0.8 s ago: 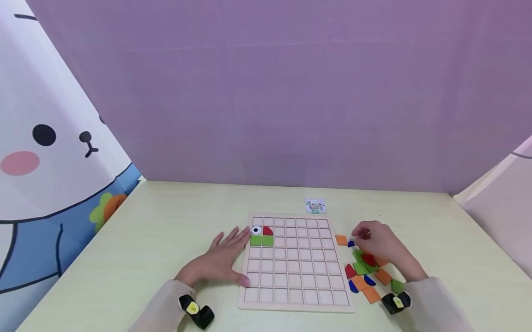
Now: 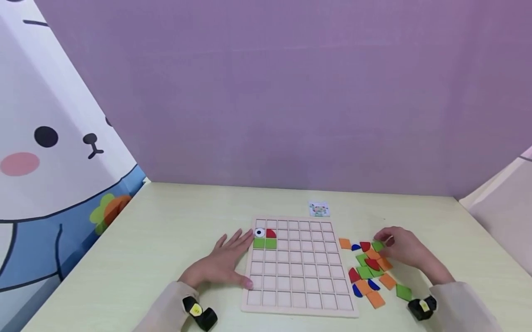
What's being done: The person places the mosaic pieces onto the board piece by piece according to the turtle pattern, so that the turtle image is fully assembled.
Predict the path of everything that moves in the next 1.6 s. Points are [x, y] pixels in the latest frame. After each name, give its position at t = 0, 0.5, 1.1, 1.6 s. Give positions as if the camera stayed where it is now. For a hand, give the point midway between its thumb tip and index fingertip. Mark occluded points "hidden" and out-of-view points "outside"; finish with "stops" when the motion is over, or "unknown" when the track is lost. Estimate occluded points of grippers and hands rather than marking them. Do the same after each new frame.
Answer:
green square tile: [377, 246] [377, 248] [375, 246] [362, 241]
right hand: [376, 248] [375, 252] [371, 249] [360, 242]

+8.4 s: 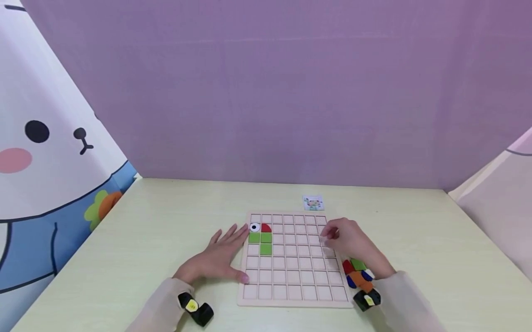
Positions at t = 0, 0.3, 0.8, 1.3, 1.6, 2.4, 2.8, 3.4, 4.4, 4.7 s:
red quarter-circle tile: hidden hidden hidden [367, 256] [365, 255] [360, 252] [354, 245] [321, 243] [283, 248] [275, 252]

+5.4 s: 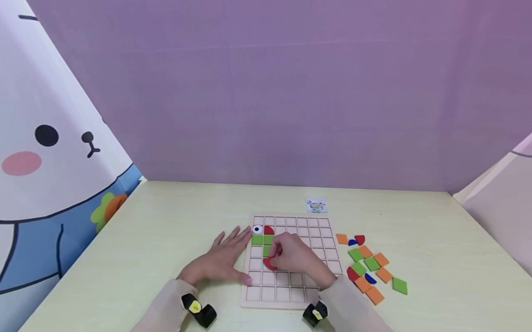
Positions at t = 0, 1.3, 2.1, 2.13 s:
right hand: [269, 263] [269, 262] [297, 251] unknown

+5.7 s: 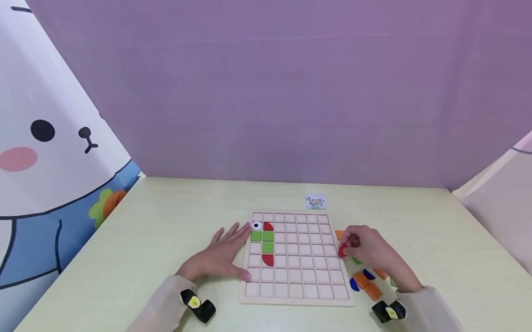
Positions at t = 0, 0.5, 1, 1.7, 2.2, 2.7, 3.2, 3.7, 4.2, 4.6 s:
red quarter-circle tile: [343, 251] [324, 245] [309, 242] [292, 240] [281, 237] stops
right hand: [340, 250] [323, 243] [309, 240] [291, 238] [282, 234] [279, 235] [279, 236] [279, 236] [280, 238] [290, 238]

